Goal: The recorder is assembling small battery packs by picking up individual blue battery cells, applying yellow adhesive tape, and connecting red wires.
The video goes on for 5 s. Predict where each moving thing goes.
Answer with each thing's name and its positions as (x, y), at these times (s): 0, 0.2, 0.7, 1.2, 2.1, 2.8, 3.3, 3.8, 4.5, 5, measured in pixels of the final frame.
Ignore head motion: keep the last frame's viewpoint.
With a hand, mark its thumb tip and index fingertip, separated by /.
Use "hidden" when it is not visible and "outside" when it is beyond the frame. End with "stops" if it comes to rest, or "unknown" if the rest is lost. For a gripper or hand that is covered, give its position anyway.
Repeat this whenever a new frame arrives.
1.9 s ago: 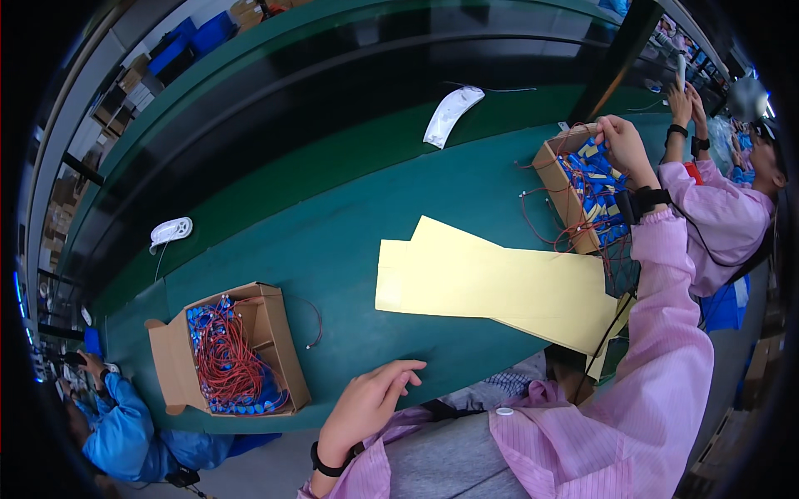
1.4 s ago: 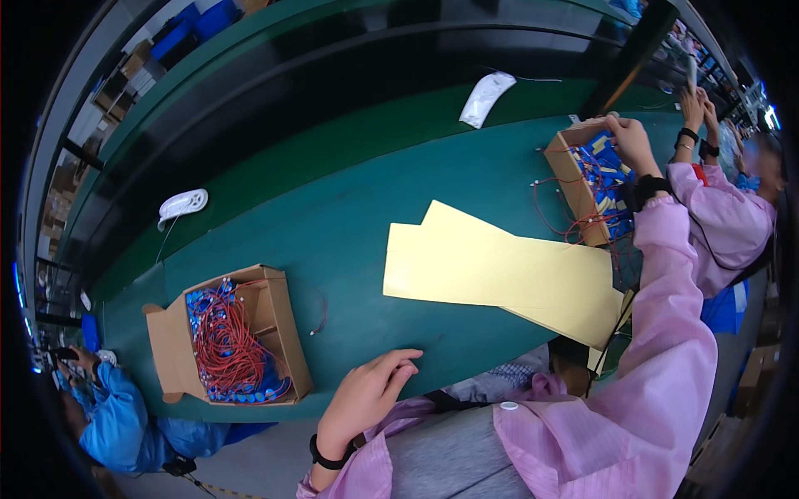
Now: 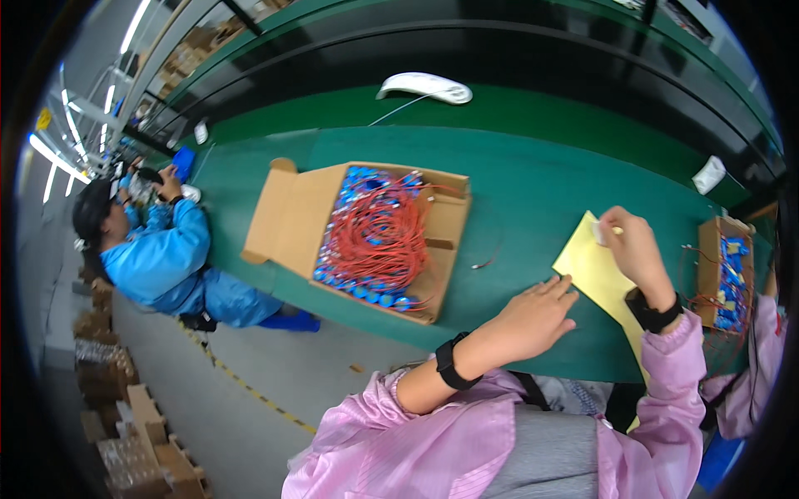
blue battery cell with red wires: hidden hidden (411, 303) (411, 293) (536, 306) (526, 257) (451, 233) (531, 273) (557, 281) (566, 295)
small yellow tape piece: (601, 233) (596, 248) (600, 293) (543, 258) (552, 209) (628, 339) (613, 313) (595, 286) (577, 285) (564, 305)
left hand: (565, 324)/(567, 293) (486, 330)/(489, 305) (414, 323)/(415, 303) (388, 283)/(387, 281) (513, 329)/(526, 290) (522, 264)/(529, 245) (451, 242)/(459, 226) (534, 286)/(533, 248) (566, 298)/(549, 262) (568, 311)/(567, 274)
right hand: (601, 223)/(605, 227) (600, 237)/(604, 239) (606, 284)/(608, 276) (554, 325)/(545, 296) (541, 308)/(549, 276) (639, 337)/(645, 320) (663, 281)/(670, 274) (596, 355)/(621, 278) (570, 362)/(589, 277) (563, 346)/(588, 260)

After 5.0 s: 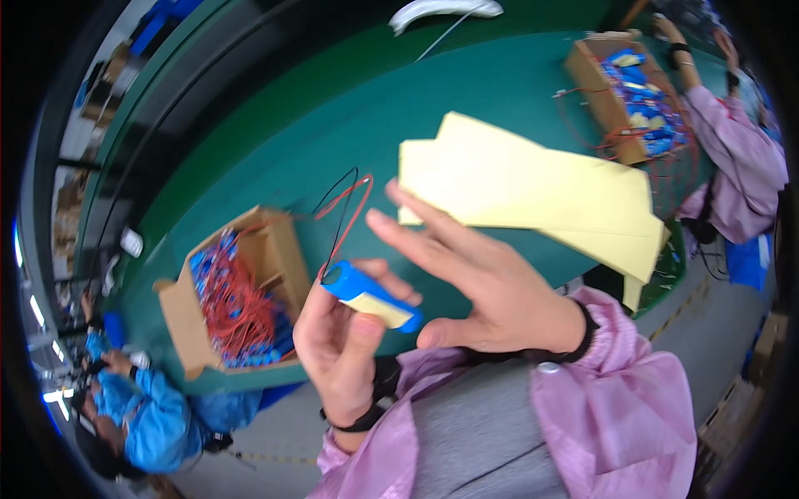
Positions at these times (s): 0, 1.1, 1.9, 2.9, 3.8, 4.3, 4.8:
blue battery cell with red wires: (371, 297) (627, 60) (620, 58) hidden hidden hidden hidden
small yellow tape piece: (376, 309) (633, 60) hidden hidden hidden hidden hidden
small yellow tape piece: hidden hidden hidden hidden (435, 115) (419, 130) (424, 131)
right hand: (415, 346)/(387, 227) (650, 37)/(641, 51) (632, 34)/(628, 48) (506, 122)/(500, 104) (432, 98)/(438, 101) (420, 126)/(431, 125) (425, 122)/(435, 122)

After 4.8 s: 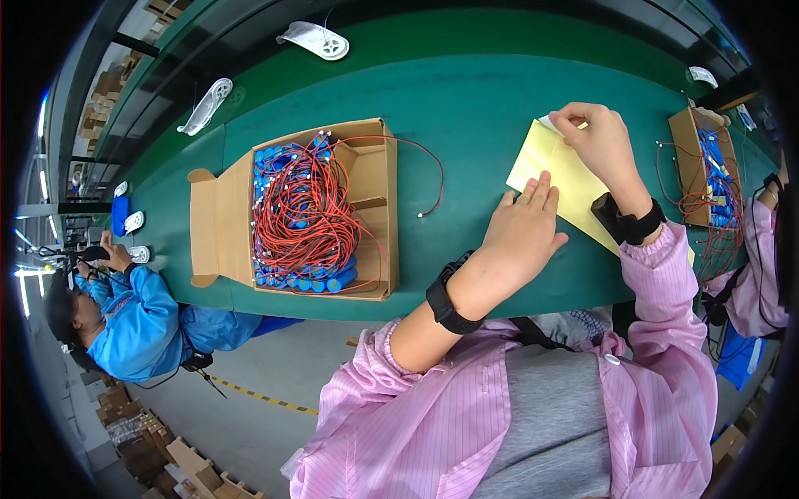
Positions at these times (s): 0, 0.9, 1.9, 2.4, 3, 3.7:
blue battery cell with red wires: hidden hidden (352, 277) (543, 268) (537, 218) (513, 219)
small yellow tape piece: (549, 124) (607, 173) (608, 207) (606, 242) (599, 139) (526, 207)
left hand: (560, 236)/(550, 189) (465, 269)/(463, 238) (334, 274)/(322, 275) (500, 193)/(500, 205) (539, 217)/(521, 176) (514, 223)/(489, 183)
right hand: (556, 116)/(560, 120) (615, 160)/(614, 166) (620, 235)/(619, 188) (547, 327)/(636, 278) (576, 234)/(636, 150) (530, 281)/(525, 214)

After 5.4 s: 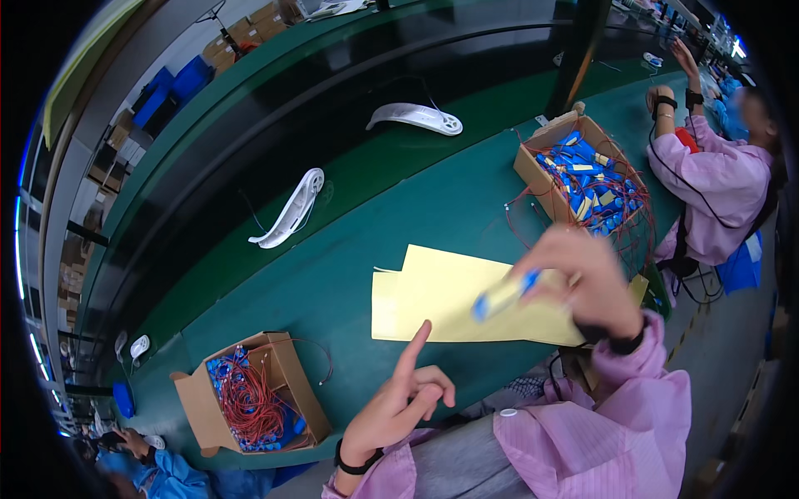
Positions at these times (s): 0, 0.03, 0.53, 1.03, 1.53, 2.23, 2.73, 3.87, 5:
blue battery cell with red wires: (506, 294) (535, 254) (591, 131) hidden hidden hidden hidden hidden hidden
small yellow tape piece: (504, 294) (534, 253) hidden hidden hidden hidden hidden hidden hidden
bunch of blue wired battery cells: hidden hidden hidden hidden hidden hidden hidden (266, 428) (268, 372)
left hand: (439, 386)/(426, 326) (432, 386)/(421, 327) (407, 390)/(407, 356) (417, 399)/(421, 366) (267, 449)/(265, 431) (281, 458)/(266, 451) (281, 420)/(248, 426) (235, 426)/(228, 417) (244, 428)/(234, 418)
right hand: (526, 302)/(520, 275) (548, 261)/(547, 233) (599, 136)/(602, 122) (590, 148)/(597, 137) (534, 245)/(495, 204) (303, 441)/(306, 422) (297, 425)/(271, 411) (269, 439)/(250, 403) (223, 352)/(207, 298)

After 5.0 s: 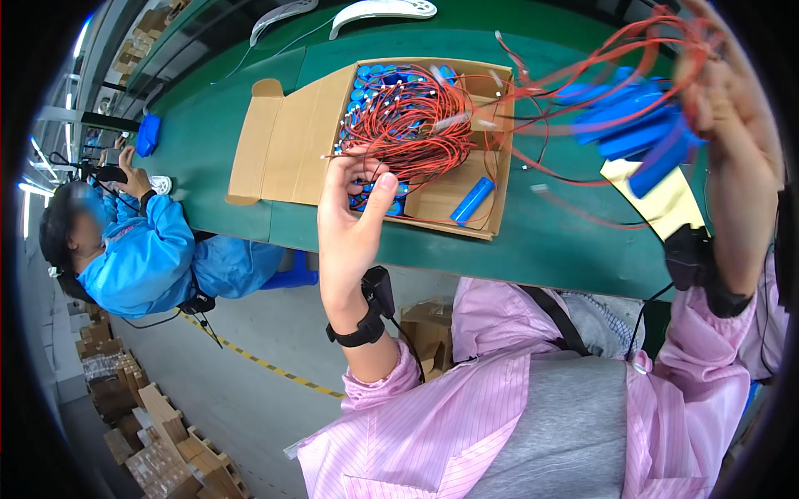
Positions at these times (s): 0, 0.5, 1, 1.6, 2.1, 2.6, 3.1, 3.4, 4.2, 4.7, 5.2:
bunch of blue wired battery cells: (634, 122) (724, 183) (765, 229) (747, 249) (740, 259) (685, 272) (659, 240) (643, 224) (627, 221) (607, 225) (554, 211)
blue battery cell with red wires: (472, 201) (472, 201) (459, 199) (463, 145) (594, 59) (673, 218) hidden hidden hidden hidden hidden
left hand: (399, 174)/(380, 155) (381, 198)/(377, 198) (445, 203)/(431, 202) (454, 161)/(439, 147) (590, 59)/(584, 92) (682, 207)/(680, 222) (648, 198)/(654, 220) (640, 242)/(641, 217) (631, 234)/(633, 215) (606, 241)/(621, 219) (557, 216)/(585, 185)

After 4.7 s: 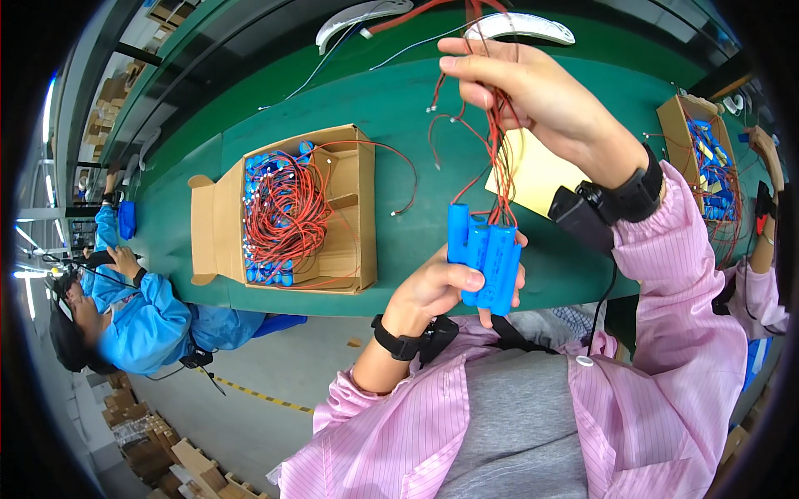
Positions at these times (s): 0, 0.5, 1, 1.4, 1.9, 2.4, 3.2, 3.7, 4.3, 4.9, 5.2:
bunch of blue wired battery cells: (486, 258) (420, 260) (416, 234) (444, 213) (483, 201) (472, 203) (454, 204) stops
yellow adhesive backing sheets: (543, 177) (543, 177) (612, 184) (632, 168) stops
small yellow tape piece: hidden hidden hidden hidden hidden hidden hidden (647, 151) (636, 212) (587, 211) (574, 212)
blue battery cell with red wires: hidden hidden hidden hidden (515, 186) (515, 178) (515, 178) (520, 176) (525, 174) (554, 210) (555, 210)
left hand: (477, 282)/(520, 237) (397, 279)/(452, 223) (408, 246)/(437, 191) (470, 218)/(470, 184) (490, 202)/(461, 180) (465, 223)/(431, 184) (556, 199)/(545, 173) (551, 187)/(541, 174) (534, 185)/(502, 188) (551, 217)/(542, 201) (553, 219)/(544, 201)
right hand: (445, 63)/(439, 52) (528, 97)/(532, 85) (569, 202)/(588, 130) (561, 214)/(572, 156) (512, 214)/(516, 174) (555, 207)/(556, 178) (573, 160)/(568, 149) (654, 151)/(653, 147) (643, 197)/(651, 193) (583, 201)/(592, 124) (572, 201)/(580, 124)

